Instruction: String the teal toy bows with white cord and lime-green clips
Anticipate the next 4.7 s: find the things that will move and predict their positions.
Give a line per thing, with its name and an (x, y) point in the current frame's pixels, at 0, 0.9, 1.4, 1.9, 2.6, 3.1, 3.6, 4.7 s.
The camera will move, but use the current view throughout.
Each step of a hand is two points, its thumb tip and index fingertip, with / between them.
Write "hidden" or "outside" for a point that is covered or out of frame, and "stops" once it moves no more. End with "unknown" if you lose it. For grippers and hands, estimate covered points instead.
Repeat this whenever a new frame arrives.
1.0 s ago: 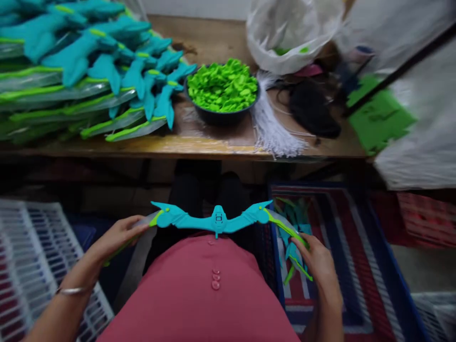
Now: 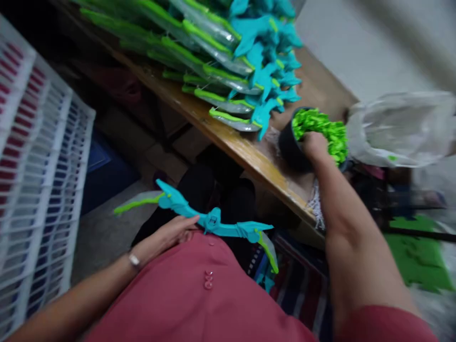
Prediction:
teal toy bow with green limbs: (217, 230) (219, 224) (221, 215) (218, 219) (216, 224) (213, 226) stops
lime-green plastic clip: hidden hidden (237, 210) (231, 221) (220, 231) (215, 227) (214, 231) (216, 231)

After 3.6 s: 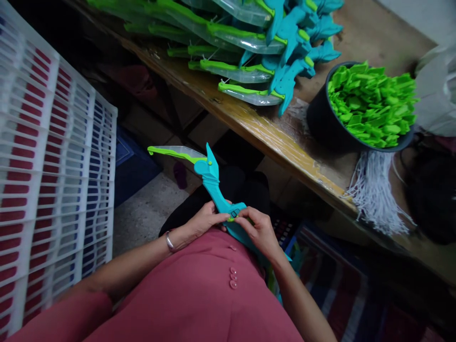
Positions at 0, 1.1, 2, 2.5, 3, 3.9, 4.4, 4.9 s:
teal toy bow with green limbs: (231, 212) (229, 213) (230, 214) (229, 230) (227, 234) (228, 238) (227, 243) (231, 232)
lime-green plastic clip: hidden hidden hidden (256, 219) (241, 225) (233, 236) (233, 242) hidden
left hand: (232, 216)/(231, 204) (235, 223)/(233, 206) (232, 222)/(226, 217) (225, 233)/(228, 222) (223, 232)/(229, 228) (219, 236)/(231, 231) (224, 243)/(235, 243) (225, 238)/(231, 227)
right hand: (236, 217)/(237, 222) (235, 213)/(238, 218) (229, 216)/(239, 221) (255, 215)/(253, 211) (240, 227)/(240, 222) (231, 253)/(229, 235) (240, 257)/(227, 242) (228, 243)/(234, 233)

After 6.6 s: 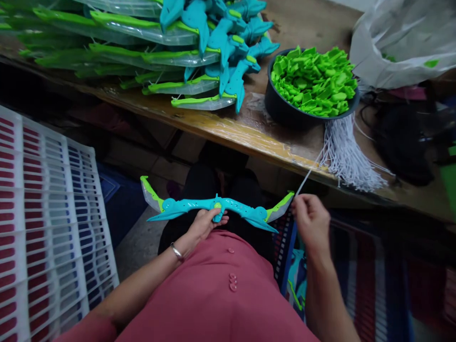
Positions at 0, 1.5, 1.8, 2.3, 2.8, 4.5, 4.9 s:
teal toy bow with green limbs: (217, 208) (214, 209) (214, 208) (217, 213) (214, 220) (236, 222) (177, 228)
lime-green plastic clip: (217, 206) (214, 209) (213, 210) hidden hidden (237, 226) hidden
white cord: hidden (257, 230) (269, 236) (273, 216) (263, 216) hidden (238, 236)
left hand: (223, 207)/(223, 210) (215, 240)/(216, 244) (220, 226)/(219, 233) (223, 217)/(225, 209) (223, 224)/(221, 210) (134, 174)/(159, 184) (116, 219)/(173, 219)

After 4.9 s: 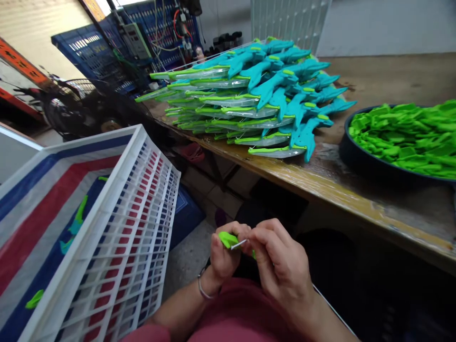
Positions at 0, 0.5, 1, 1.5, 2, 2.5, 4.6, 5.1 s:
teal toy bow with green limbs: (249, 261) (240, 262) (239, 261) (239, 262) (238, 261) (237, 262) hidden hidden
white cord: (324, 300) (330, 318) (328, 316) (330, 322) (239, 257) (238, 259) hidden (344, 304)
left hand: (213, 235)/(242, 251) (219, 243)/(249, 263) (216, 250)/(241, 253) (218, 246)/(244, 262) (217, 247)/(244, 259) (217, 247)/(244, 258) unknown
right hand: (252, 239)/(240, 241) (257, 253)/(243, 249) (251, 257)/(241, 252) (252, 260)/(241, 262) (248, 256)/(241, 261) (248, 256)/(244, 268) unknown

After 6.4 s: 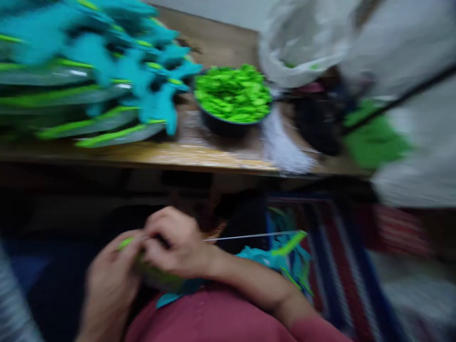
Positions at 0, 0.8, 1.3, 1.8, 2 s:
teal toy bow with green limbs: (214, 271) hidden hidden (233, 280) (217, 284)
white cord: (224, 238) hidden hidden (247, 245) (238, 250)

